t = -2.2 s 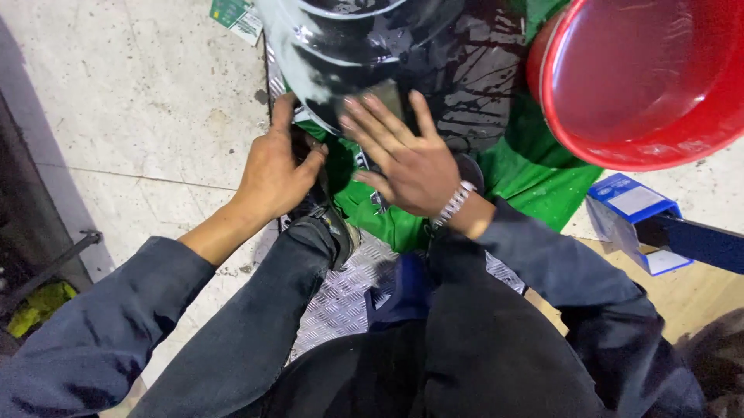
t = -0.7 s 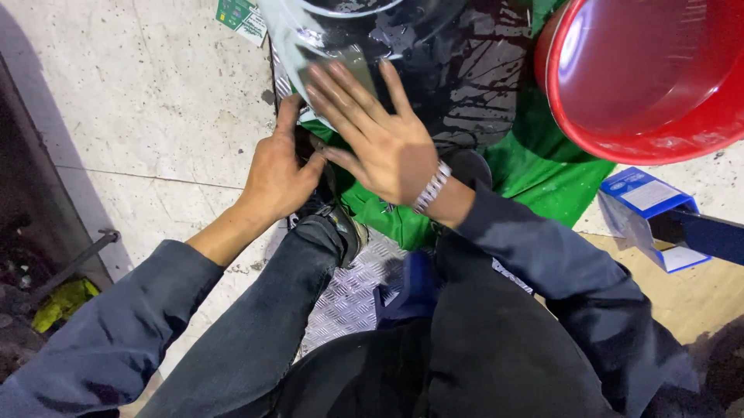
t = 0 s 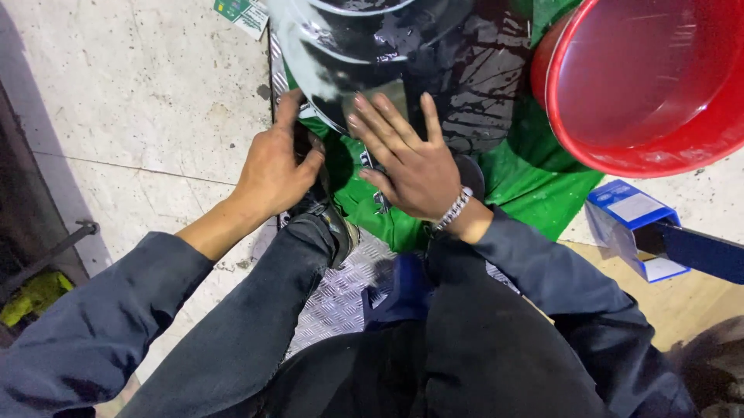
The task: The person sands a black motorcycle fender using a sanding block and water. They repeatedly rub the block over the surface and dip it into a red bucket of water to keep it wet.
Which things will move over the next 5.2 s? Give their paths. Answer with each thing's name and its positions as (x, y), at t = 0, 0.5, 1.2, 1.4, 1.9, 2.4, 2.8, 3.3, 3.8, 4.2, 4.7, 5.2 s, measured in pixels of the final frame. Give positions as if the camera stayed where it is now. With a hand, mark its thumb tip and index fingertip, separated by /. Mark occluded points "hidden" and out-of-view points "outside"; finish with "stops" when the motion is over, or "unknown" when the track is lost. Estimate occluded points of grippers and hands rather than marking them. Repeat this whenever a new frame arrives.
gray-brown sanding block: (377, 109) (373, 98) (409, 98) (365, 79) (396, 94) (386, 86) (354, 59) (327, 50) (333, 59) (376, 84) (380, 82) (378, 78)
left hand: (312, 152)/(299, 89) (311, 153)/(298, 88) (312, 153)/(298, 88) (311, 153)/(293, 89) (330, 148)/(309, 90) (344, 137)/(302, 88) (345, 135)/(295, 83) (322, 143)/(301, 79) (329, 139)/(300, 84) (345, 137)/(301, 93) stops
right hand: (354, 169)/(349, 112) (347, 162)/(344, 103) (391, 157)/(380, 100) (349, 150)/(334, 84) (381, 160)/(364, 100) (372, 156)/(355, 92) (341, 150)/(322, 71) (315, 142)/(294, 59) (320, 141)/(302, 63) (352, 159)/(339, 85) (364, 158)/(348, 88) (373, 159)/(349, 89)

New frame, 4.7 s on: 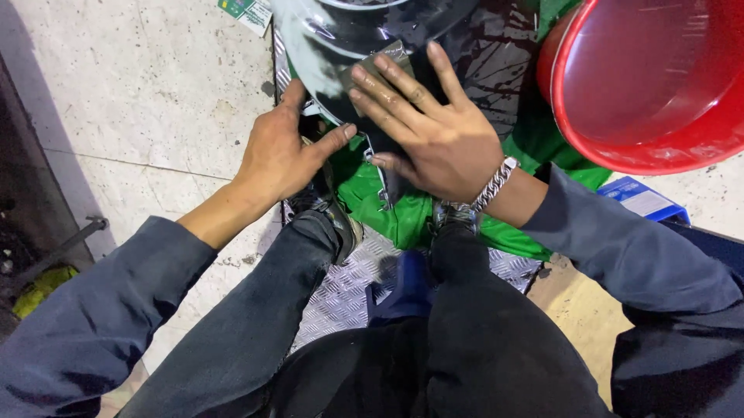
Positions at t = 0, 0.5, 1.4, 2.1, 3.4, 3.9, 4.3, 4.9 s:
gray-brown sanding block: (381, 77) (380, 73) (332, 48) (347, 56) (374, 79) (364, 70) (335, 60) (328, 60)
left hand: (347, 133)/(309, 87) (347, 132)/(308, 85) (339, 136)/(305, 88) (342, 133)/(309, 84) (351, 131)/(308, 103) (351, 132)/(307, 100) stops
right hand: (364, 155)/(349, 83) (374, 156)/(349, 84) (324, 141)/(301, 56) (338, 147)/(316, 63) (357, 155)/(342, 78) (349, 149)/(333, 71) (324, 142)/(308, 59) (320, 141)/(301, 59)

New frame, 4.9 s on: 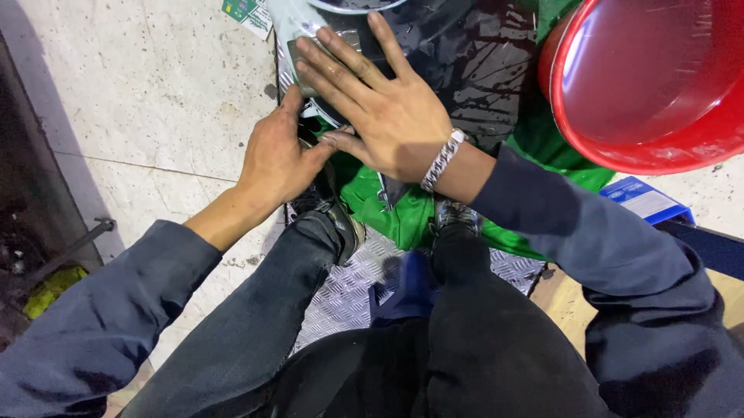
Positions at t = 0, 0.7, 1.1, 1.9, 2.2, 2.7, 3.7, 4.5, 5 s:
gray-brown sanding block: (325, 63) (355, 76) (326, 62) (363, 86) (319, 57) (329, 61) (398, 86) (617, 62) (349, 76)
left hand: (334, 140)/(306, 97) (348, 134)/(306, 104) (335, 138)/(306, 96) (351, 136)/(303, 101) (329, 141)/(307, 86) (344, 136)/(306, 95) (329, 140)/(307, 149) (372, 211)/(360, 187) (370, 237)/(362, 209)
right hand: (319, 142)/(299, 62) (344, 151)/(325, 75) (319, 141)/(298, 61) (353, 155)/(335, 83) (317, 138)/(296, 57) (331, 131)/(305, 60) (403, 99)/(392, 83) (629, 82)/(647, 57) (344, 100)/(329, 69)

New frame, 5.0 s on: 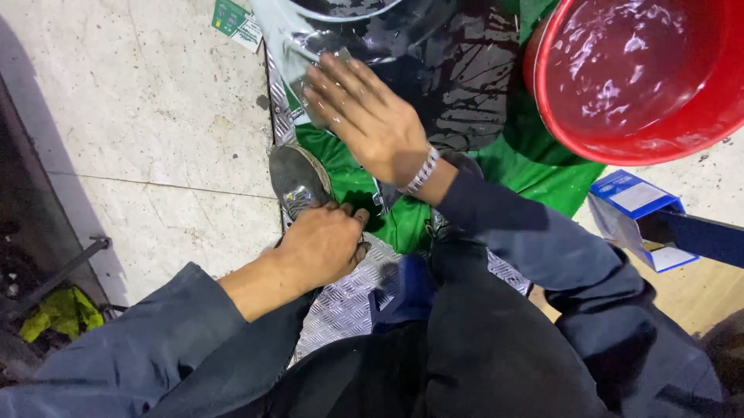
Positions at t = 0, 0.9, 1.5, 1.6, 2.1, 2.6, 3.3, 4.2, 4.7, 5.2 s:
gray-brown sanding block: (330, 89) (364, 115) (348, 81) (351, 80) (370, 89) (357, 75) (362, 90) (362, 71) (343, 61) (347, 63)
left hand: (361, 242)/(352, 216) (304, 121)/(314, 102) (302, 114)/(319, 90) (303, 116)/(320, 92) (299, 115)/(314, 91) (295, 117)/(310, 91) (299, 111)/(316, 90) (318, 112)/(333, 90) stops
right hand: (327, 112)/(310, 84) (342, 178)/(334, 122) (338, 152)/(319, 92) (337, 148)/(317, 89) (347, 157)/(342, 97) (335, 149)/(330, 87) (349, 157)/(335, 94) (357, 144)/(336, 73) (343, 142)/(319, 66) (350, 146)/(323, 72)

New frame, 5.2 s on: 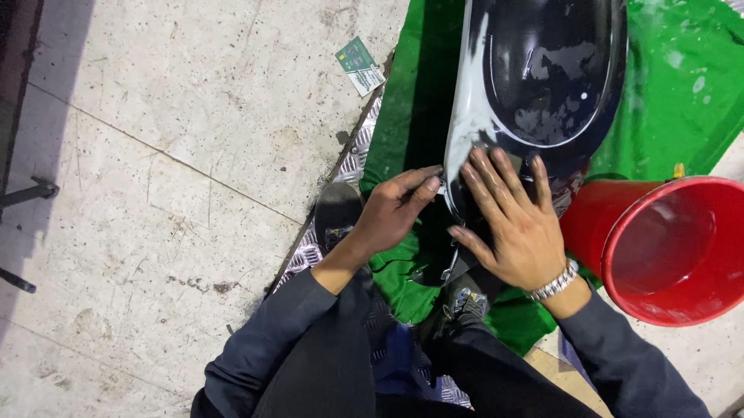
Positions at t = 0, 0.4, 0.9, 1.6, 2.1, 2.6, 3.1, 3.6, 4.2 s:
gray-brown sanding block: (494, 171) (494, 165) (493, 171) (484, 159) (486, 164) (491, 178) (489, 177) (481, 156) (484, 172)
left hand: (435, 188)/(441, 171) (434, 187)/(440, 169) (448, 203)/(440, 171) (460, 215)/(435, 169) stops
right hand: (451, 231)/(467, 165) (451, 228)/(467, 160) (448, 231)/(467, 164) (442, 219)/(459, 154) (445, 225)/(462, 158) (449, 234)/(468, 168) (446, 231)/(462, 165) (440, 216)/(456, 150) (439, 230)/(462, 163)

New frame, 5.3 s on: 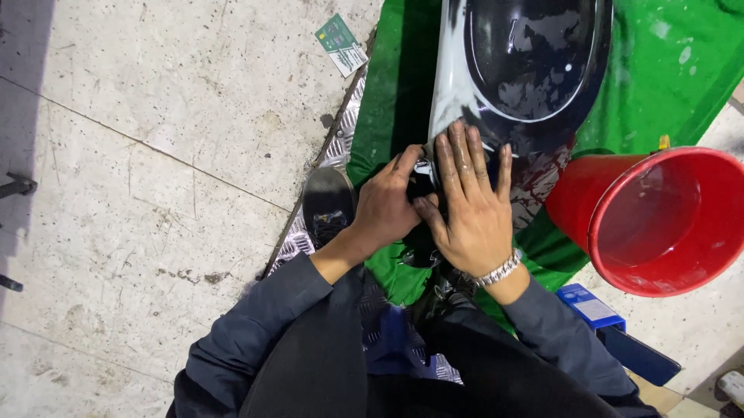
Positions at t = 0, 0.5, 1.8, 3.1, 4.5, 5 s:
gray-brown sanding block: (458, 149) (458, 159) (455, 155) (463, 170) (455, 156) (455, 158)
right hand: (421, 204)/(442, 139) (413, 212)/(438, 149) (410, 207)/(435, 147) (420, 215)/(441, 156) (417, 201)/(442, 140) (415, 205)/(441, 144)

